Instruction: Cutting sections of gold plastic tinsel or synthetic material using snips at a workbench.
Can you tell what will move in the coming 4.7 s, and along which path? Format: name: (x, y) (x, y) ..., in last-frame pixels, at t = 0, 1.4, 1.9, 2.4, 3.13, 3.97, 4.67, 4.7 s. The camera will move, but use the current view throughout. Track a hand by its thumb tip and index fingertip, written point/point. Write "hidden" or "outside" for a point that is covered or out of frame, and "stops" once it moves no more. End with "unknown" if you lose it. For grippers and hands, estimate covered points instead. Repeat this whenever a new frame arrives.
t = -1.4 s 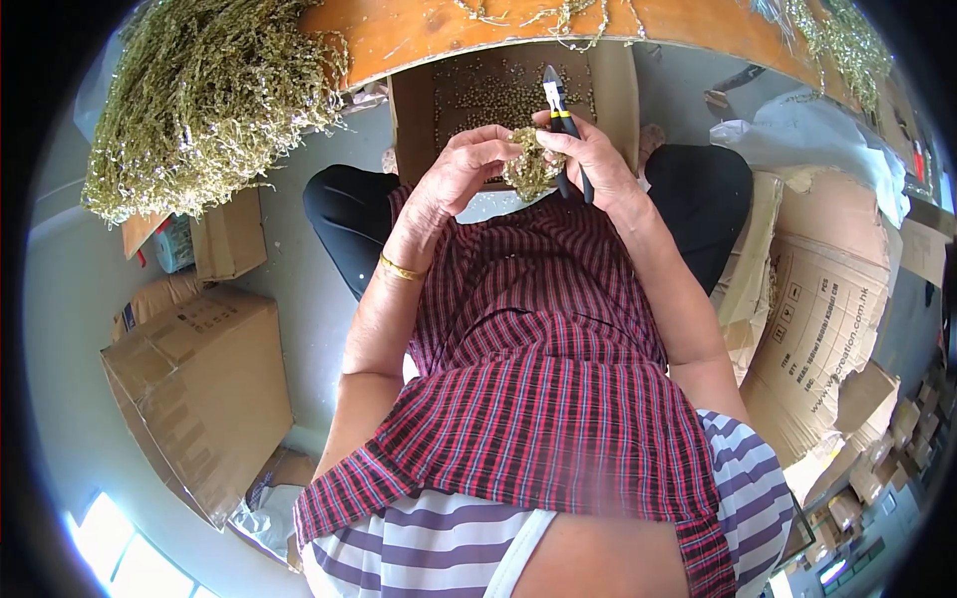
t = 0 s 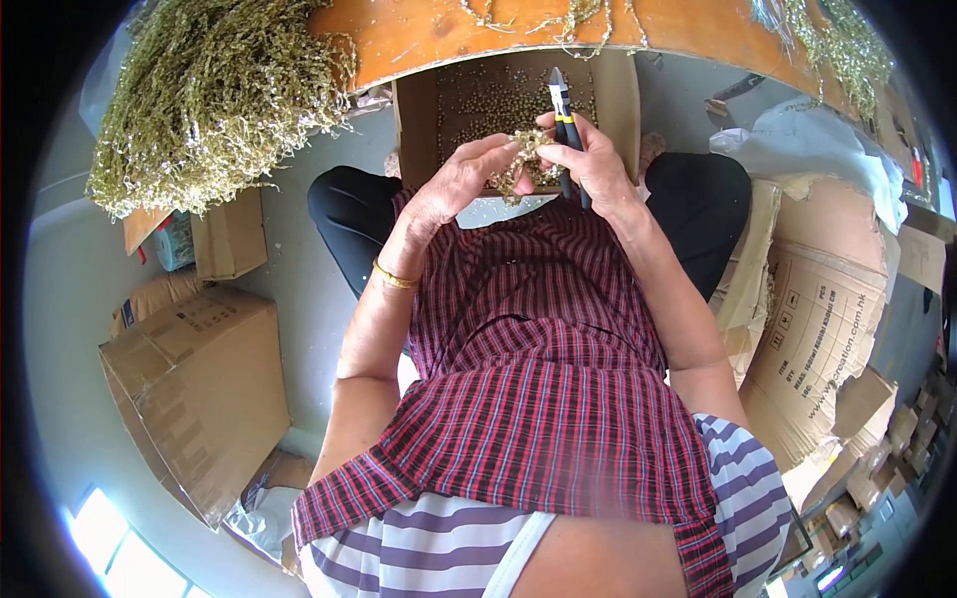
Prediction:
gold tinsel coil: (526, 164) (530, 168) (529, 175) (519, 166) (528, 144) (528, 145) (502, 138) (498, 134)
black and yellow snips: (565, 123) (545, 127) (559, 128) (550, 130) (573, 112) (599, 121) (570, 118) (564, 117)
left hand: (518, 152)/(532, 161) (519, 156)/(518, 157) (500, 138)/(504, 148) (498, 132)/(503, 141) (511, 138)/(518, 141) (466, 108)/(516, 100) (466, 124)/(479, 139) (462, 124)/(473, 136)
right hand: (542, 151)/(538, 127) (539, 160)/(531, 138) (544, 150)/(532, 133) (533, 160)/(525, 136) (552, 133)/(556, 107) (595, 132)/(560, 105) (564, 151)/(549, 125) (560, 150)/(545, 124)

